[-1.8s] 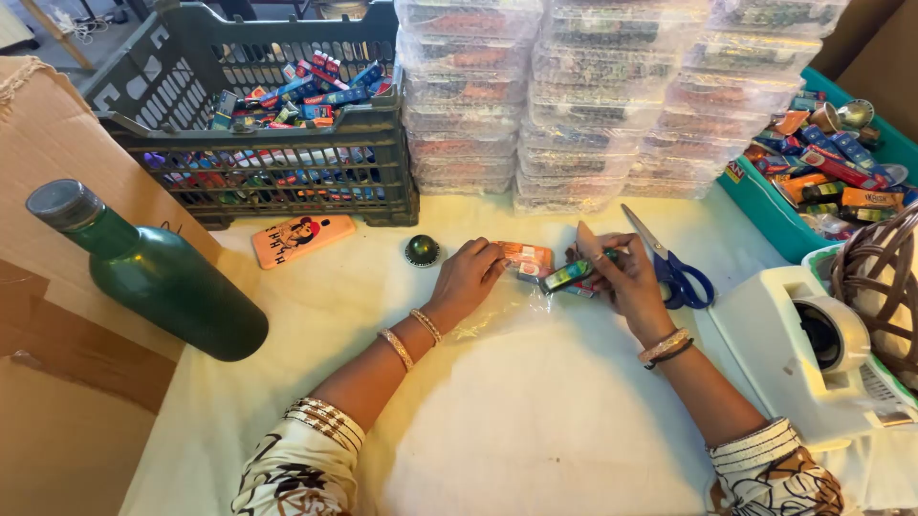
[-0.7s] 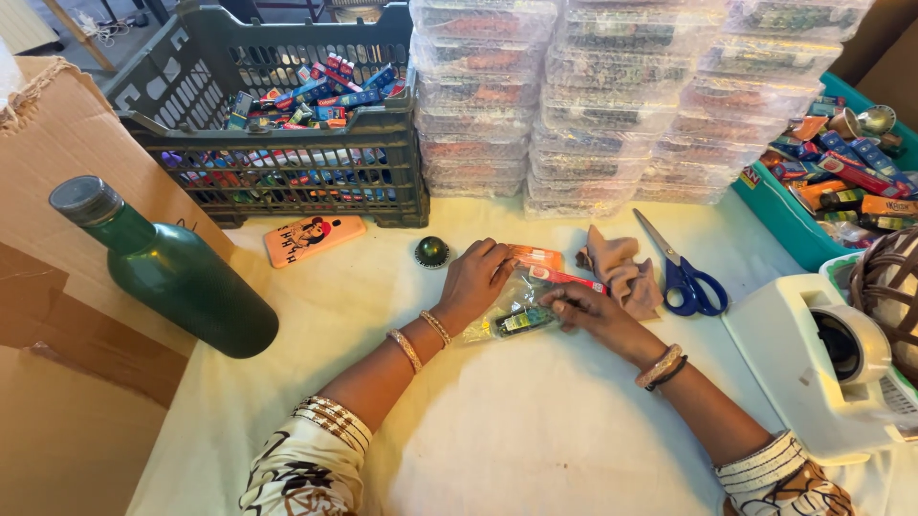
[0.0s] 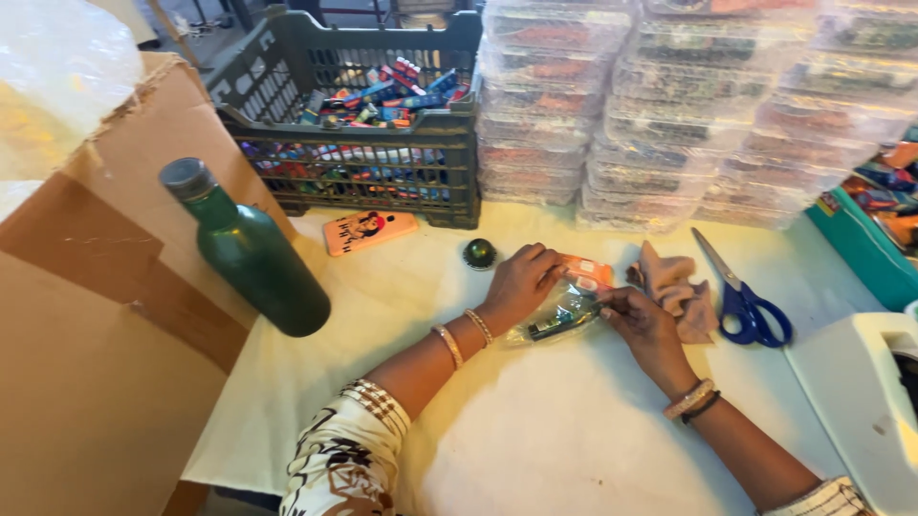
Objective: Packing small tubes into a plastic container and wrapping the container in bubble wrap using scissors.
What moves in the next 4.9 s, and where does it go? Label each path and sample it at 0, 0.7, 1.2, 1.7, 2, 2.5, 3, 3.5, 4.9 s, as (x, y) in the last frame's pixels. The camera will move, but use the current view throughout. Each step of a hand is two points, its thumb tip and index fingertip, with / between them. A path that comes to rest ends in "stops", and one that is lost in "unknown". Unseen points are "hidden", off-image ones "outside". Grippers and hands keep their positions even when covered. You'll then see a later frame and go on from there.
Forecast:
miniature dark green bottle: (556, 324) (535, 327) (536, 333) (542, 332) (539, 334) (530, 322) stops
small clear plastic bag: (554, 311) (543, 314) (544, 318) (544, 309) (542, 308) (537, 300) stops
left hand: (563, 270)/(558, 266) (562, 272)/(560, 266) (568, 277)/(561, 273) (553, 264)/(544, 261) (538, 280)/(535, 273) (540, 264)/(531, 262) (536, 260)/(525, 259) stops
right hand: (605, 314)/(602, 302) (587, 331)/(586, 305) (575, 342)/(563, 322) (578, 340)/(572, 318) (582, 343)/(567, 325) (571, 338)/(559, 312) (584, 331)/(583, 324) (598, 318)/(576, 307) (570, 330)/(552, 315)

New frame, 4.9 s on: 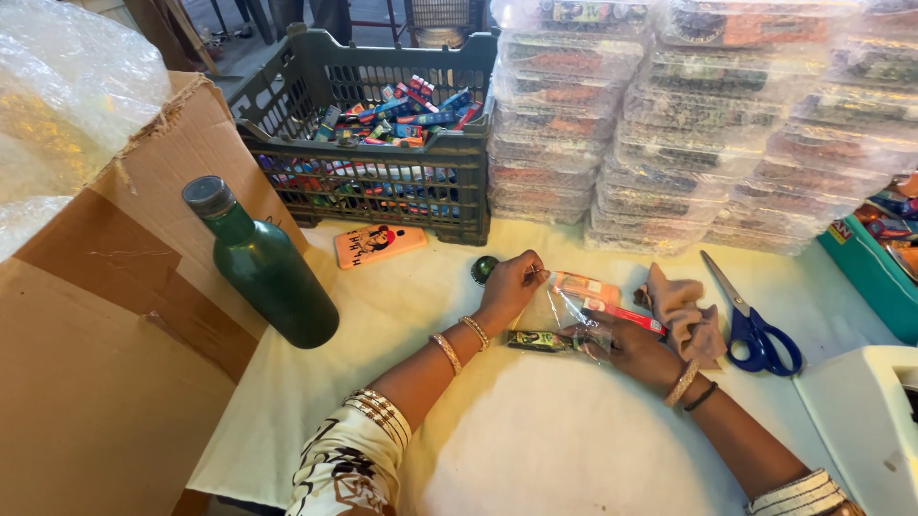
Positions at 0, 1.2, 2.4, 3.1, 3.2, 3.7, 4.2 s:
small Colgate toothpaste box: (624, 317) (620, 312) (648, 306) (559, 305) (550, 307) (548, 317) (548, 317)
right hand: (581, 350)/(564, 333) (634, 326)/(639, 301) (688, 325)/(684, 309) (606, 331)/(603, 304) (609, 328)/(606, 302) (584, 344)/(568, 310) (607, 306)/(594, 269)

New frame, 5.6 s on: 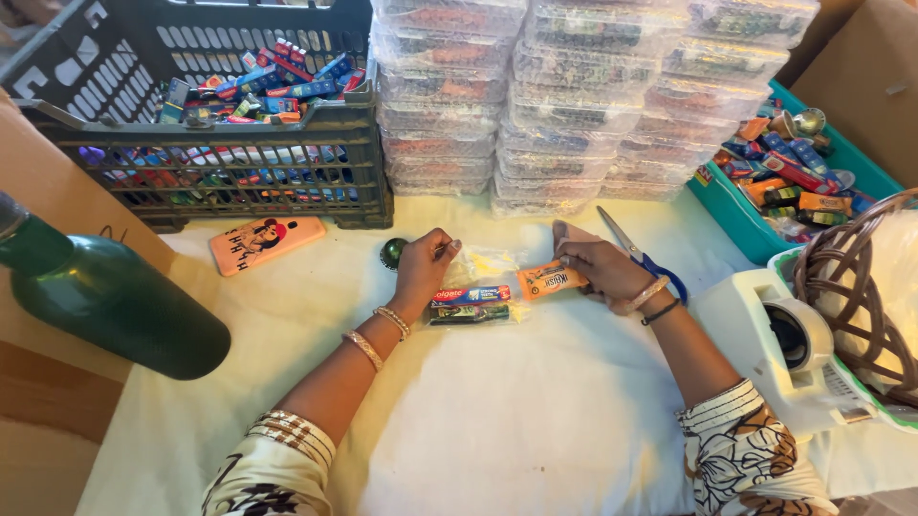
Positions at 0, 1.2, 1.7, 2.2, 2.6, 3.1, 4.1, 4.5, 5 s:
small orange soap box: (551, 278) (548, 284) (534, 283) (465, 277) stops
round dark green capsule: (393, 252) (393, 252) (393, 252) (393, 252) (393, 252) (393, 252) (407, 244) (525, 269) (549, 259)
small clear plastic bag: (476, 284) (502, 298) (515, 298) (516, 293) (519, 293) (511, 301) (492, 297) (492, 297) (485, 293)
left hand: (460, 243)/(449, 250) (501, 276)/(497, 272) (507, 285)/(505, 277) (504, 287)/(504, 279) (504, 290)/(505, 280) (506, 280)/(501, 272) (412, 264)/(407, 230) (518, 294)/(532, 248) (460, 255)/(457, 246)
right hand: (563, 261)/(557, 269) (556, 268)/(547, 274) (546, 266)/(535, 267) (534, 281)/(540, 260) (528, 289)/(520, 267) (526, 283)/(511, 256) (537, 267)/(538, 252) (520, 281)/(520, 250) (553, 261)/(548, 242)

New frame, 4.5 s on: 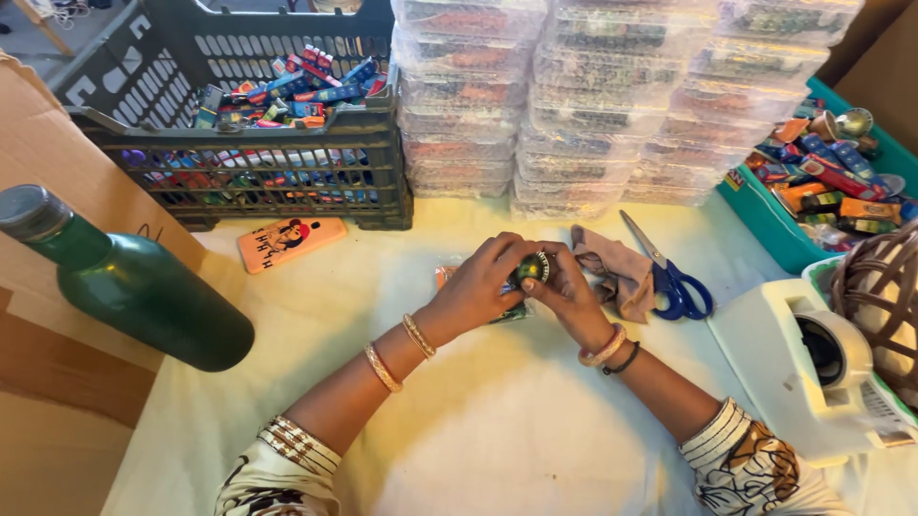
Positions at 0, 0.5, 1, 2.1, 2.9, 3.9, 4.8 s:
round dark green capsule: (531, 269) (557, 261) (518, 264) (480, 264) stops
small clear plastic bag: (499, 304) (490, 293) (491, 291) (489, 285) (503, 297) (511, 301) (415, 293)
left hand: (523, 295)/(538, 248) (469, 255)/(465, 246) (467, 254)/(468, 246) (476, 264)/(472, 252) (514, 310)/(517, 269) (484, 305)/(489, 265) (345, 299)/(349, 275)
right hand: (527, 282)/(528, 251) (562, 263)/(559, 243) (545, 267)/(539, 252) (535, 270)/(536, 259) (526, 283)/(533, 278) outside (860, 442)/(862, 463)

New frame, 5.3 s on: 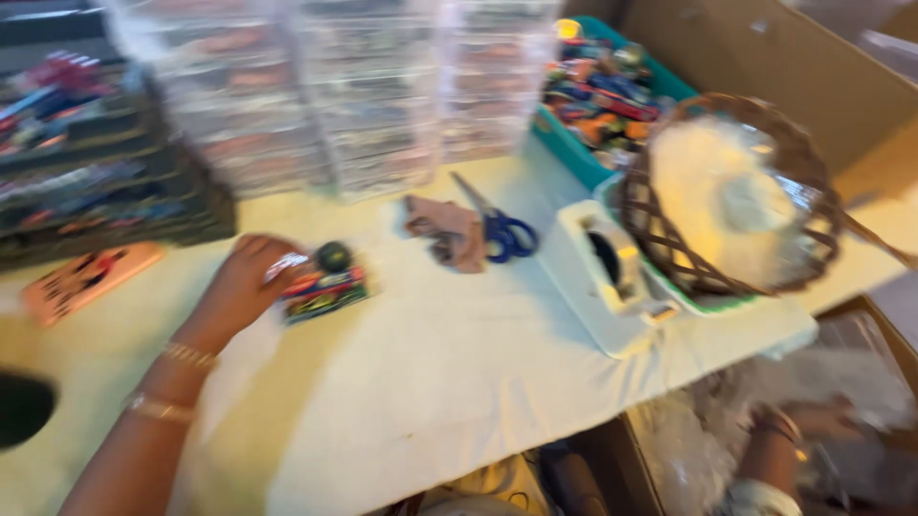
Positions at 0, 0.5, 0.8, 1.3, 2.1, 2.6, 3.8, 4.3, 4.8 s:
small clear plastic bag: (323, 281) (84, 364) stops
clear hinged plastic container: (832, 380) (678, 231) (366, 231) (372, 235) (404, 251) (374, 222) (374, 224) (364, 235) (344, 230)
brown cloth rag: (448, 232) (448, 232) (455, 230) (467, 226) (442, 196) (379, 243) (476, 239) stops
left hand: (291, 266)/(298, 249) (276, 241)/(282, 222) (273, 221)/(295, 181) (326, 240)/(326, 205) (359, 260)/(358, 223) (321, 240)/(302, 209) (357, 273)/(346, 223) (330, 228)/(308, 206) (264, 206)/(280, 198)
right hand: (855, 389)/(881, 421) (607, 314)/(658, 272) (401, 274)/(381, 247) (468, 233)/(459, 221) (450, 178)/(420, 190) (415, 234)/(384, 238) (410, 242)/(413, 196) (403, 250)/(411, 203) (400, 261)/(414, 195)

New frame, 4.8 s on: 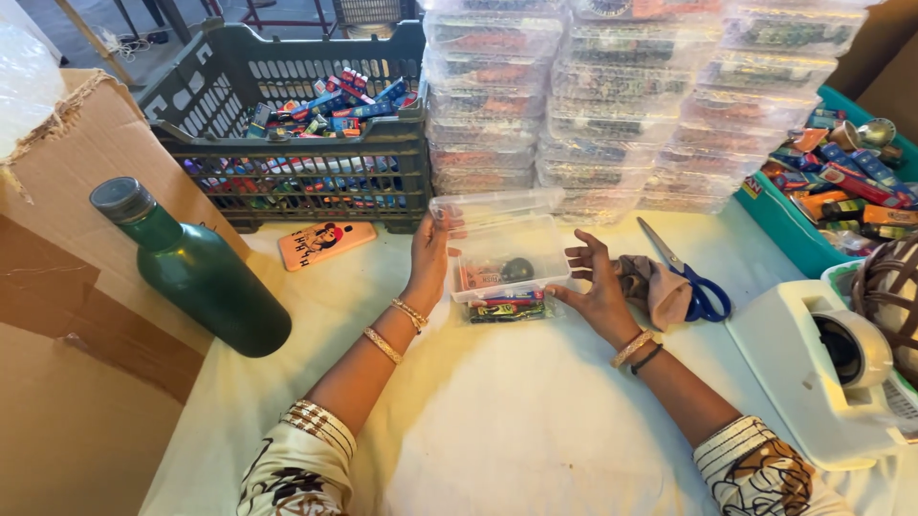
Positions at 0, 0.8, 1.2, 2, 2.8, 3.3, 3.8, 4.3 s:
miniature dark green bottle: (506, 311) (515, 298) (528, 304) (612, 259) (523, 304) stops
small Colgate toothpaste box: (505, 298) (509, 286) (524, 287) (612, 238) (524, 286) stops
small orange soap box: (480, 275) (492, 276) (506, 272) (591, 215) (502, 269) hidden hidden hidden
round dark green capsule: (516, 271) (532, 272) (542, 264) (621, 210) (533, 261) (531, 271) stops
small clear plastic bag: (506, 295) (517, 283) (529, 283) (614, 231) (526, 279) (533, 283) (521, 285) (518, 287)
clear hinged plastic container: (502, 251) (492, 261) (498, 265) (513, 267) stops
left hand: (444, 216)/(455, 211) (430, 219)/(447, 226) (440, 227)/(444, 232) (462, 244)/(455, 235) (481, 261)/(482, 238) (521, 299)/(519, 258) (507, 313)/(511, 270) (499, 309)/(505, 275)
right hand: (549, 291)/(579, 232) (565, 277)/(566, 272) (565, 270)/(568, 261) (654, 216)/(650, 208) (563, 260)/(569, 253) (552, 278)/(557, 246) (544, 297)/(545, 267) (538, 296)/(527, 263)

